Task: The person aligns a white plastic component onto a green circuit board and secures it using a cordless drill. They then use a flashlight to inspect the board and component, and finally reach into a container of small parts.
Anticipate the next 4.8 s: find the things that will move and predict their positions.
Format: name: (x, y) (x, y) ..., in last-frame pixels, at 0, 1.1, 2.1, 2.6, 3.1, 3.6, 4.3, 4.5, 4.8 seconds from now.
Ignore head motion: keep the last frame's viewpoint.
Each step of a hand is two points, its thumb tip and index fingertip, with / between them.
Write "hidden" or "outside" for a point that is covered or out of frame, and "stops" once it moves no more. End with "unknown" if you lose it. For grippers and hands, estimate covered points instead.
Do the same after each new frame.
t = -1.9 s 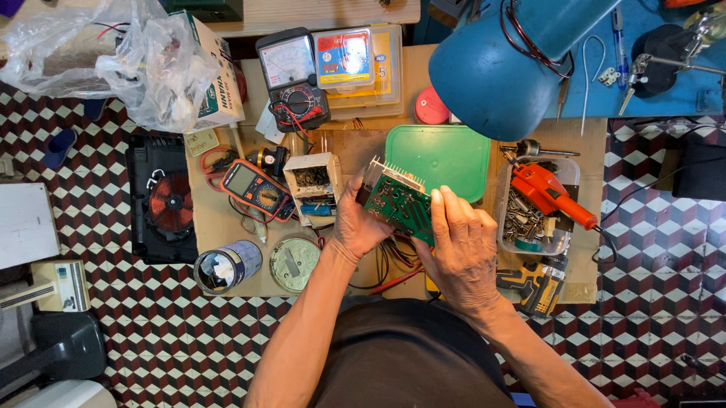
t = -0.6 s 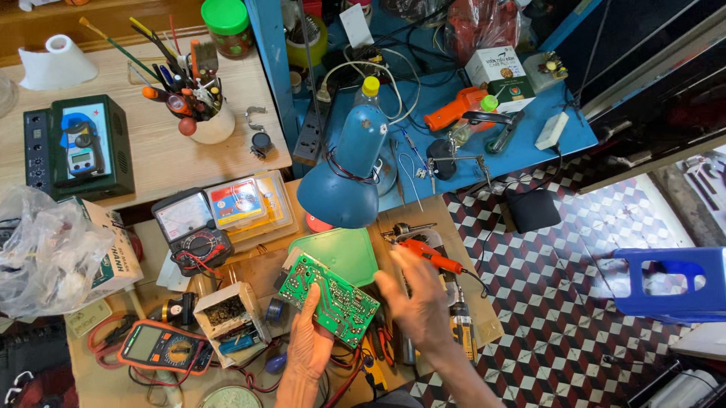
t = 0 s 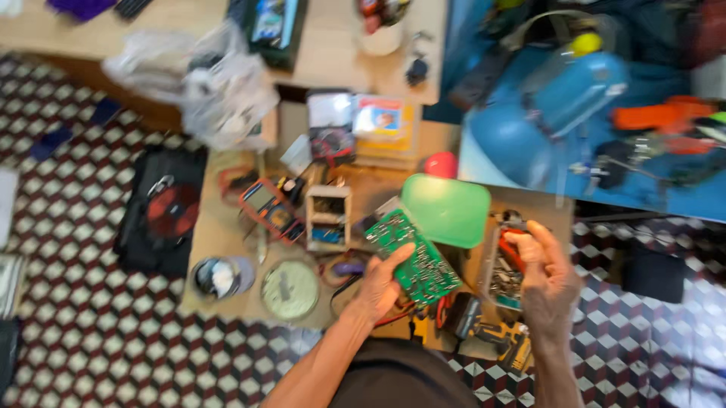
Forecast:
green circuit board: (413, 258) (416, 271) (376, 296) (374, 294) (359, 288) (434, 252) (458, 238) (457, 235) (450, 234)
black and gold flashlight: (290, 187) (290, 187) (290, 187) (289, 181) (299, 175) (529, 240) (546, 221) (526, 219) (522, 217)
left hand: (411, 249)/(414, 238) (412, 268)/(415, 253) (367, 290)/(373, 279) (364, 291)/(371, 277) (354, 279)/(359, 267) (436, 241)/(438, 232) (455, 225)/(456, 216) (456, 224)/(458, 216) (449, 222)/(451, 213)
right hand: (526, 245)/(531, 225) (461, 253)/(465, 221) (332, 202)/(322, 178) (325, 196)/(322, 177) (366, 197)/(367, 179) (512, 253)/(524, 243) (530, 225)/(525, 221) (518, 215)/(510, 218) (512, 213)/(502, 218)

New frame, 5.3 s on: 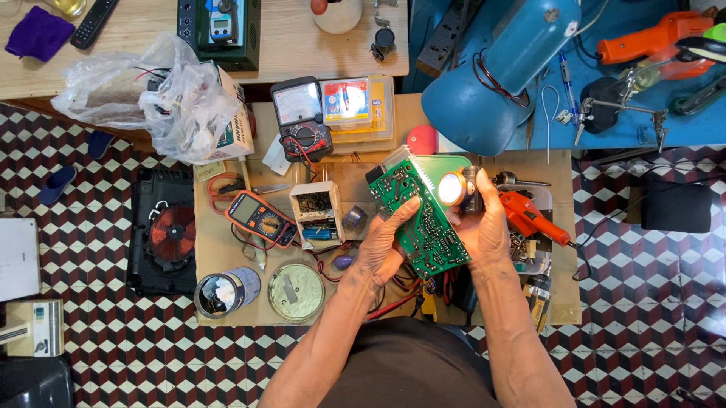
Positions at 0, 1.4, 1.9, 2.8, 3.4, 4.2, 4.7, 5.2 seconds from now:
green circuit board: (417, 216) (410, 217) (410, 218) (353, 232) (366, 265) (372, 268) (375, 273) (349, 288)
black and gold flashlight: (462, 189) (448, 193) (448, 195) (484, 194) (499, 190) (515, 175) (437, 169) (341, 87)
left hand: (413, 205)/(417, 194) (404, 201)/(423, 199) (407, 205)/(423, 197) (345, 224)/(342, 213) (357, 256)/(357, 246) (361, 259)/(357, 246) (364, 264)/(362, 251) (335, 276)/(341, 266)
right hand: (484, 172)/(471, 182) (473, 177)/(457, 178) (471, 177)/(454, 179) (501, 190)/(495, 191) (517, 181)/(473, 171) (500, 174)/(530, 160) (429, 176)/(445, 147) (336, 102)/(345, 72)

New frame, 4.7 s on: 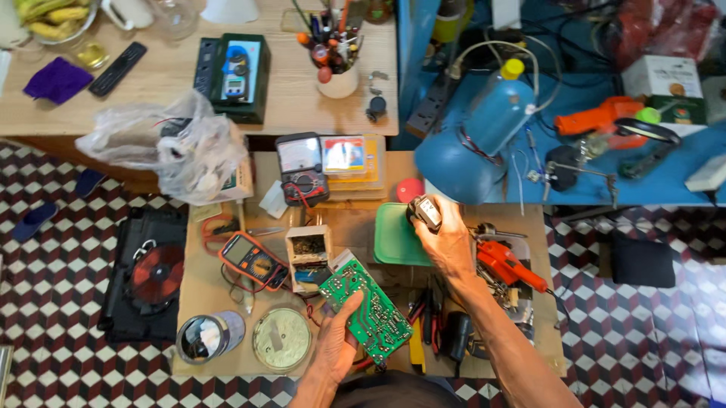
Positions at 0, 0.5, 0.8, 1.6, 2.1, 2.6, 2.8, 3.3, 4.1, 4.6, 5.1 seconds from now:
green circuit board: (365, 308) (339, 323) (334, 311) (373, 317) (404, 330) (409, 345) (412, 342) (407, 348) (407, 328) stops
black and gold flashlight: (425, 213) (341, 139) (343, 148) (362, 157) stops
orange-red soldering gun: (503, 262) (503, 262) (503, 262) (504, 269) (565, 270) (507, 228) (508, 229) (513, 238) stops
left hand: (355, 299)/(354, 287) (327, 310)/(333, 301) (324, 300)/(329, 292) (366, 307)/(366, 297) (399, 318)/(399, 308) (403, 331)/(400, 324) (404, 331)/(403, 323) (399, 335)/(397, 326) (399, 319)/(397, 312) stops
right hand: (419, 219)/(433, 194) (338, 151)/(347, 127) (338, 162)/(356, 122) (522, 295)/(536, 287) (574, 300)/(589, 289) (517, 252)/(523, 230) (517, 256)/(526, 231) (482, 297)/(483, 283) (481, 296)/(472, 290) (479, 293)/(481, 279) (477, 293)/(477, 285)

